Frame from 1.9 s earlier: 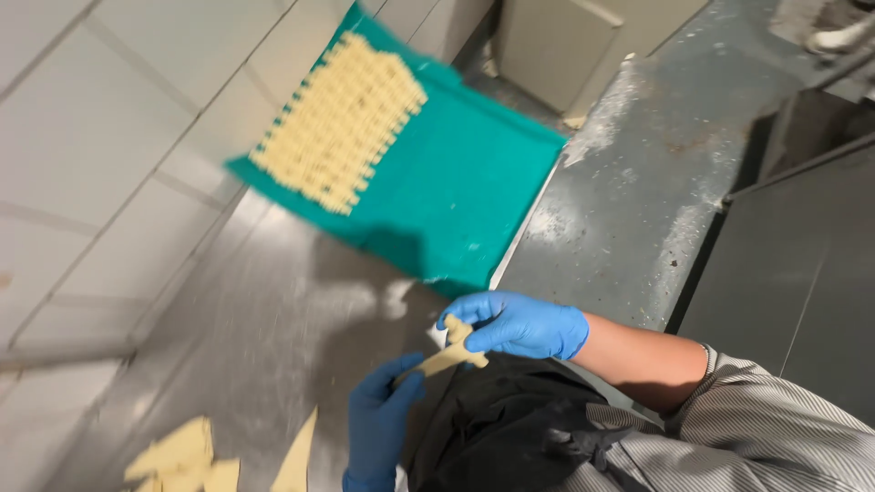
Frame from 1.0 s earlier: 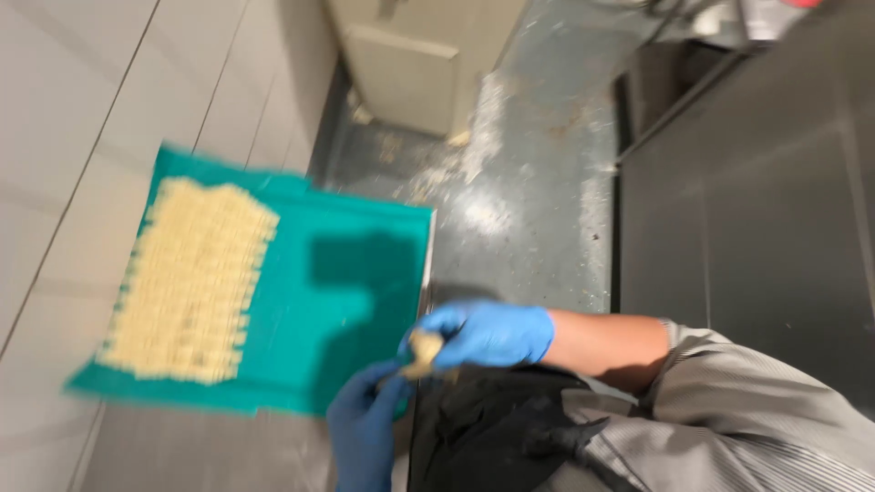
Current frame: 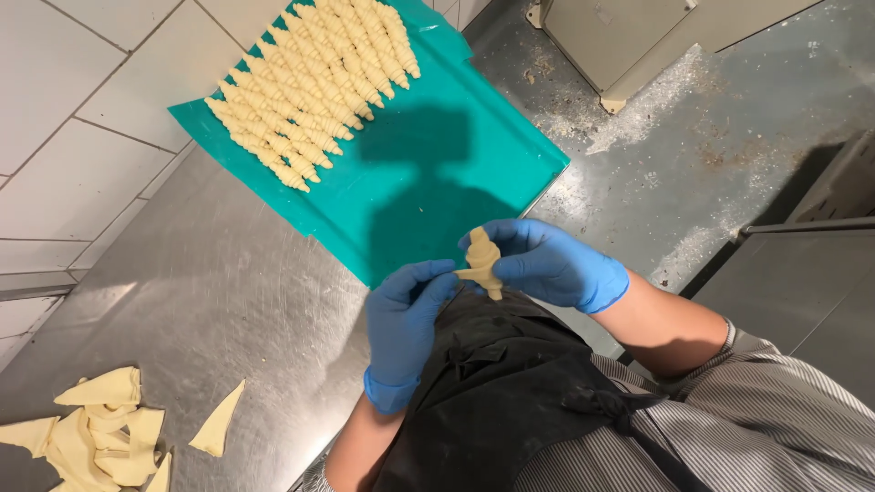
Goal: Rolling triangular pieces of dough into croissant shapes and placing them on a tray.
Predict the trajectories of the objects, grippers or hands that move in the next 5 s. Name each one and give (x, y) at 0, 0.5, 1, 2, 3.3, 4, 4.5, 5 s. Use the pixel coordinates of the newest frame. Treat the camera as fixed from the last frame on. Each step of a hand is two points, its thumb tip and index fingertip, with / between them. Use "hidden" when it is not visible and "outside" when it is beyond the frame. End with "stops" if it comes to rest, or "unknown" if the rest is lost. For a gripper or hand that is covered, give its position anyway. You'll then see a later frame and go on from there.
croissant dough piece: (483, 262) (462, 277) (490, 32) hidden hidden hidden hidden hidden
croissant dough piece: (217, 425) (217, 425) (217, 425) (287, 398) (311, 347) (312, 364) (326, 373) (337, 370)
left hand: (450, 281)/(450, 266) (437, 282)/(422, 257) (381, 333)/(377, 312) (293, 409)/(275, 394) (445, 389)/(417, 347) (401, 382)/(386, 364) (395, 384)/(390, 366) (411, 393)/(395, 363)
right hand: (499, 269)/(472, 239) (479, 278)/(448, 260) (496, 38)/(497, 24) (473, 253)/(469, 237) (325, 300)/(329, 295) (394, 368)/(382, 356) (417, 391)/(394, 378) (414, 388)/(388, 368)

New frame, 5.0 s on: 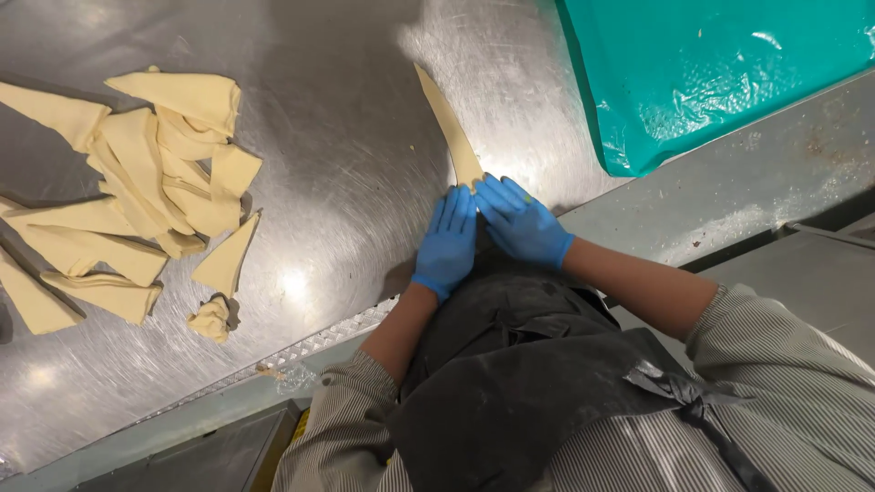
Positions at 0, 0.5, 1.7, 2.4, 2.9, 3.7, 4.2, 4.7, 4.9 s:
croissant dough piece: (458, 146) (451, 133) (509, 283) (603, 266) (658, 250) (670, 250) (669, 241) (640, 240) (659, 242)
left hand: (468, 230)/(466, 191) (426, 224)/(400, 191) (469, 276)/(471, 253) (510, 273)/(509, 244) (491, 262)/(492, 237) (536, 250)/(538, 226) (533, 242)/(534, 223) (540, 233)/(541, 213) (529, 234)/(517, 188)
right hand: (488, 220)/(472, 186) (467, 209)/(457, 177) (533, 241)/(505, 213) (587, 232)/(548, 204) (620, 230)/(574, 199) (627, 235)/(582, 197) (622, 226)/(574, 194) (604, 222)/(558, 199) (604, 222)/(556, 204)

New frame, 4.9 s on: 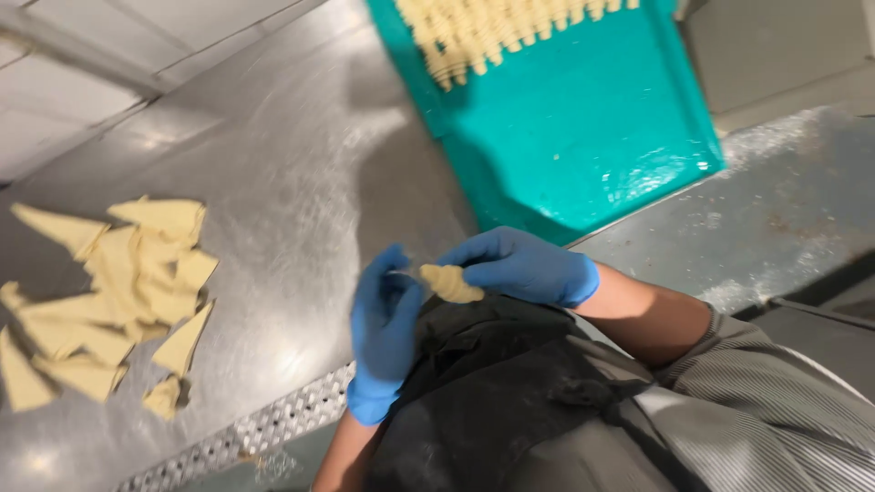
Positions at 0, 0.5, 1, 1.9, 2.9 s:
croissant dough piece: (450, 283) (494, 114) (464, 64) hidden hidden
croissant dough piece: (183, 343) (183, 343) (183, 343) (226, 345) (260, 349)
left hand: (414, 289)/(401, 253) (413, 257)/(391, 222) (399, 287)/(382, 261) (230, 362)/(212, 362) (316, 359)/(304, 329)
right hand: (465, 275)/(435, 264) (497, 129)/(487, 110) (465, 78)/(469, 50) (405, 254)/(401, 226) (324, 357)/(314, 334)

